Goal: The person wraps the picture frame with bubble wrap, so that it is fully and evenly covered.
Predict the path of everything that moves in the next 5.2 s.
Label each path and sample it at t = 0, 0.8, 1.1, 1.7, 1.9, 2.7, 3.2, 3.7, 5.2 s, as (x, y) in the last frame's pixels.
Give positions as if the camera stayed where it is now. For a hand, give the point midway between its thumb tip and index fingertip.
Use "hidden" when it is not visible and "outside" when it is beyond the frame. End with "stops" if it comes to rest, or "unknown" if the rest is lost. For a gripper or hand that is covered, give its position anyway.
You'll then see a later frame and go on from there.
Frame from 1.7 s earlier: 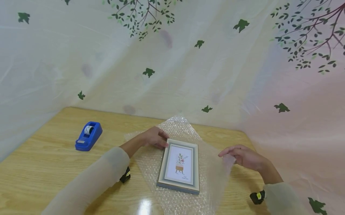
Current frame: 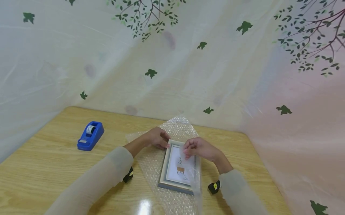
left hand: (171, 144) (171, 144) (171, 144) (170, 145) (168, 149) (169, 152) (169, 155) stops
right hand: (185, 152) (179, 156) (177, 158) (176, 159) (176, 158) (190, 151) (195, 153) (192, 156) (193, 157)

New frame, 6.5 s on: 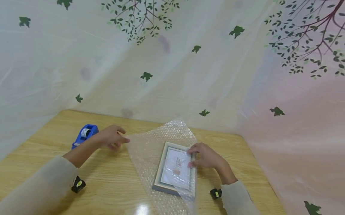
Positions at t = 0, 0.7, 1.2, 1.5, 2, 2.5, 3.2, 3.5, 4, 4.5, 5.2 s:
clear bubble wrap sheet: (169, 167) (172, 166) (174, 166) (176, 166) stops
left hand: (129, 137) (146, 146) (157, 146) (163, 147) (172, 155) (174, 160) (174, 163) (179, 167) (179, 170) (170, 148) (166, 153)
right hand: (188, 159) (188, 159) (188, 159) (188, 160) (188, 159) (188, 159) (193, 156) stops

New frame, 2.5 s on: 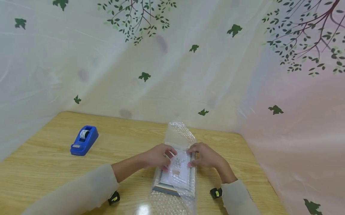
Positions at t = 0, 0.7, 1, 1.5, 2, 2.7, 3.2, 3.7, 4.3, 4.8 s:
left hand: (173, 160) (174, 163) (178, 167) (178, 170) (169, 148) (165, 153) (166, 156) (172, 154) (177, 161) (179, 163)
right hand: (188, 159) (192, 155) stops

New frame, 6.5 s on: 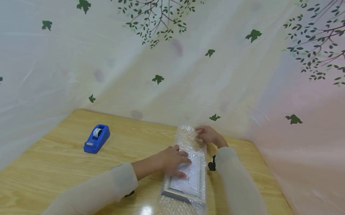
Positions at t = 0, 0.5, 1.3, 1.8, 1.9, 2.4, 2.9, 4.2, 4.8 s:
picture frame with plant print: (185, 174) (185, 174) (185, 170) (185, 165) stops
left hand: (189, 169) (189, 170) (189, 166) (189, 161) (189, 160) (188, 160) (187, 161) (183, 164) (172, 158)
right hand: (196, 133) (191, 132) (191, 124) (192, 130) (192, 132) (189, 143) (191, 145) (188, 160) (187, 163)

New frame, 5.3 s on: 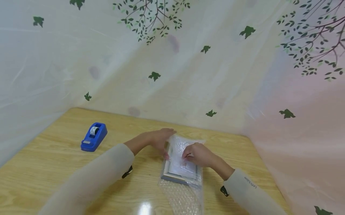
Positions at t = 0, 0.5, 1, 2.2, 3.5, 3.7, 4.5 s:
left hand: (173, 144) (173, 146) (174, 147) (173, 153) (176, 154) stops
right hand: (184, 160) (185, 160) (192, 147) (190, 149) (188, 152) (188, 152) (189, 160)

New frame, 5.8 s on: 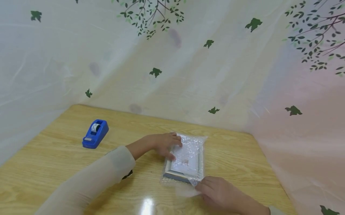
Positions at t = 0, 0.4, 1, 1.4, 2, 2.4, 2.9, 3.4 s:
right hand: (198, 190) (203, 172) (198, 170) (197, 166) stops

